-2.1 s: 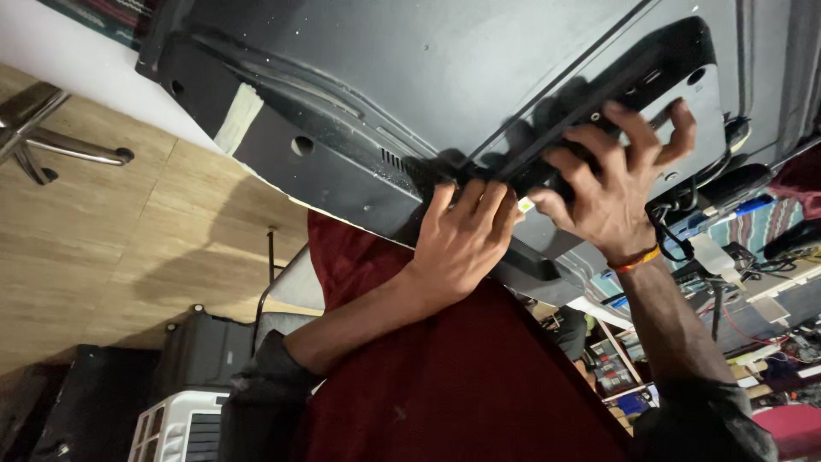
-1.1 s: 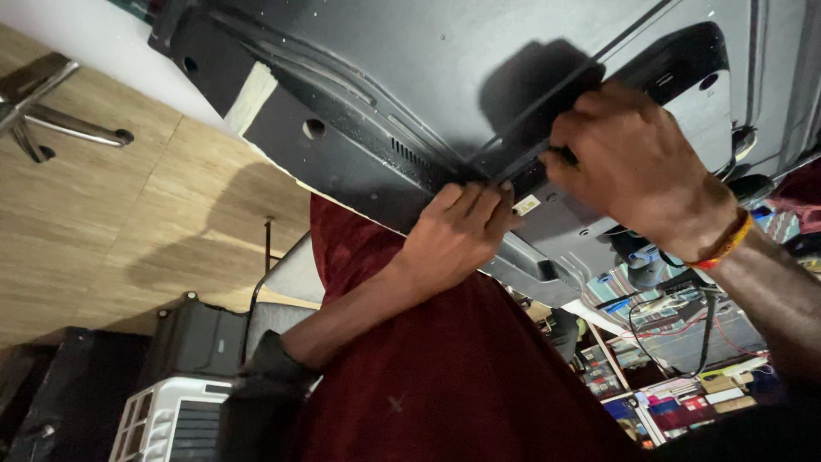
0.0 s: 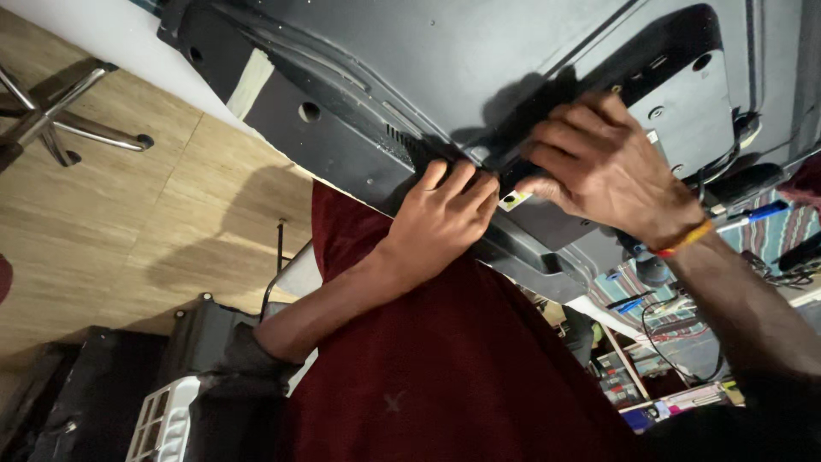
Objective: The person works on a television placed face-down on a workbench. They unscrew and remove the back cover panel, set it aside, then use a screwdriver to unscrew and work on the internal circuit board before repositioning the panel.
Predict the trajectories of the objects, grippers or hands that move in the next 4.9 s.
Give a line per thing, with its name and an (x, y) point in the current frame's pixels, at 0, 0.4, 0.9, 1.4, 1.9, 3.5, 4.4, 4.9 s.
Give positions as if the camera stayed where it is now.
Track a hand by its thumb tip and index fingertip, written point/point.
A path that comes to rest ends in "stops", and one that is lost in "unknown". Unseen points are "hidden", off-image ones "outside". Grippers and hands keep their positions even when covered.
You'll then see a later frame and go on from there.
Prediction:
black plastic cover panel with label: (641, 148) (636, 142) (622, 161) (592, 148) (583, 145) (592, 154) (593, 157) (604, 155)
left hand: (481, 206)/(482, 192) (487, 218)/(478, 189) (483, 212)/(473, 180) (513, 181)/(560, 150) (501, 195)/(552, 160) (534, 191)/(567, 171) (551, 177)/(665, 137) (545, 180)/(697, 119)
right hand: (515, 182)/(533, 152) (522, 177)/(534, 163) (511, 199)/(554, 137) (514, 207)/(579, 177) (558, 266)/(573, 250) (685, 145)/(708, 123) unknown

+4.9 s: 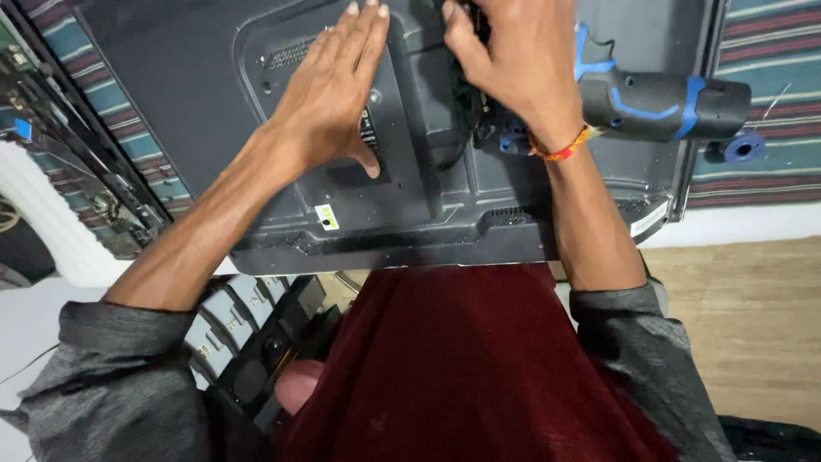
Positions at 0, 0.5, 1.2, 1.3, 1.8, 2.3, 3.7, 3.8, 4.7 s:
black plastic cover panel with label: (349, 128) (346, 135) (345, 131) (346, 133) (347, 135) (348, 138) (355, 153) (360, 147) (357, 142)
left hand: (370, 173)/(381, 15) (367, 157)/(397, 47) (380, 156)/(374, 24) (383, 150)/(370, 26) unknown
right hand: (463, 18)/(467, 17) (446, 35)/(449, 16) unknown

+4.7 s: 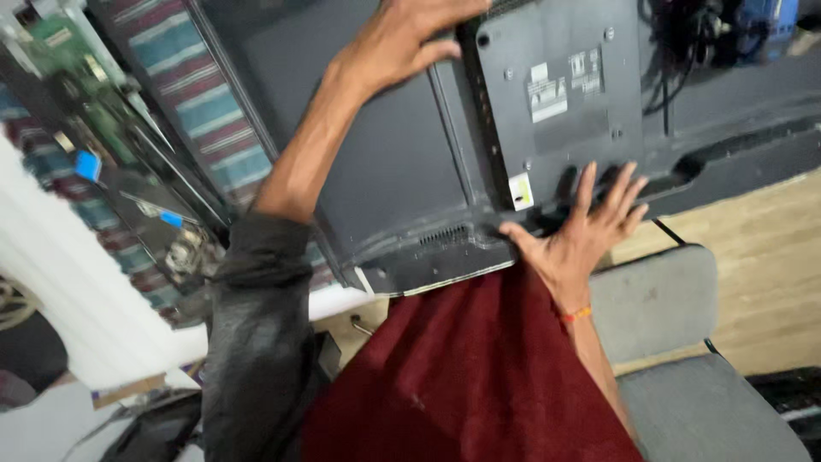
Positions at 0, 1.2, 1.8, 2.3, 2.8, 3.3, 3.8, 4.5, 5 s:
black plastic cover panel with label: (562, 96) (560, 97) (549, 102) (530, 100) (524, 97) (523, 102) (517, 105) (544, 97) (539, 97)
bundled black power cord: (680, 32) (680, 32) (680, 32) (680, 32) (680, 32) (631, 5) (704, 34) stops
right hand: (501, 224)/(593, 166) (505, 208)/(567, 169) (495, 204)/(577, 167) (484, 204)/(570, 167) (485, 202)/(566, 168) (483, 204)/(563, 167) (482, 203)/(541, 165) (571, 190)/(657, 150) (619, 161)/(628, 134)

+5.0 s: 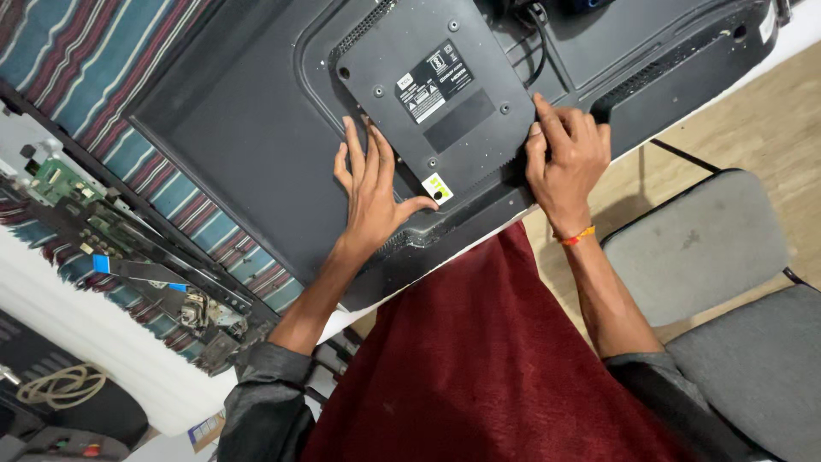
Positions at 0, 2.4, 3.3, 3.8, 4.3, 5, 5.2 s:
black plastic cover panel with label: (439, 90) (448, 68) (448, 54) (446, 55) (451, 44) stops
left hand: (438, 206)/(376, 127) (352, 5)/(354, 30) (427, 118)/(397, 110) (409, 115)/(395, 111) (389, 84)/(384, 83) (446, 127)/(413, 122) (442, 129)/(414, 124)
right hand: (539, 124)/(537, 96) (518, 91)/(531, 67) (521, 52)/(515, 16) (515, 62)/(512, 10) (520, 36)/(515, 5) (522, 75)/(540, 30) (529, 79)/(535, 37)

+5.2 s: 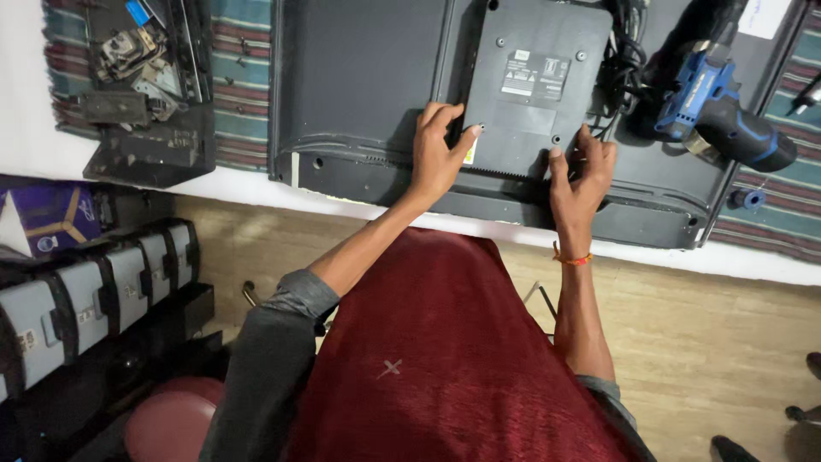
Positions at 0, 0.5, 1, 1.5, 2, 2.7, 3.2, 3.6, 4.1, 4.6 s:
left hand: (477, 128)/(462, 108) (470, 128)/(446, 89) (467, 128)/(449, 87) (483, 120)/(465, 107) (496, 115)/(466, 102) (483, 141)/(442, 68) (481, 148)/(447, 77) (476, 141)/(445, 78) (475, 145)/(448, 101) (500, 141)/(481, 115)
right hand: (556, 150)/(579, 129) (610, 97)/(624, 64) (599, 77)/(636, 4) (601, 88)/(625, 39) (617, 64)/(623, 30) (620, 62)/(628, 34) (675, 138)/(661, 91) (585, 135)/(606, 107) (592, 94)/(631, 41) (625, 101)/(607, 64)

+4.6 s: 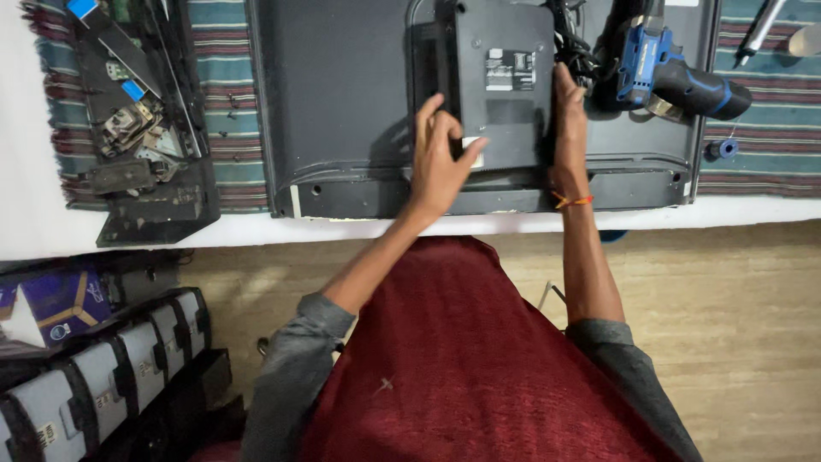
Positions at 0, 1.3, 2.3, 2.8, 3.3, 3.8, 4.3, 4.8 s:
black plastic cover panel with label: (503, 80) (323, 4) (351, 5) hidden hidden hidden hidden hidden
wooden tool drawer with white front: hidden hidden hidden (665, 213) (658, 229) (663, 262) (658, 285) (654, 288)
left hand: (484, 139)/(462, 119) (356, 83)/(369, 72) (421, 151)/(417, 142) (403, 200)/(392, 177) stops
right hand: (588, 80)/(564, 54) (675, 124)/(662, 115) (716, 235)/(694, 227) (685, 192)/(676, 202) (661, 240)/(666, 251) (656, 316)/(648, 309) (646, 343)/(639, 343) (637, 345)/(631, 348)

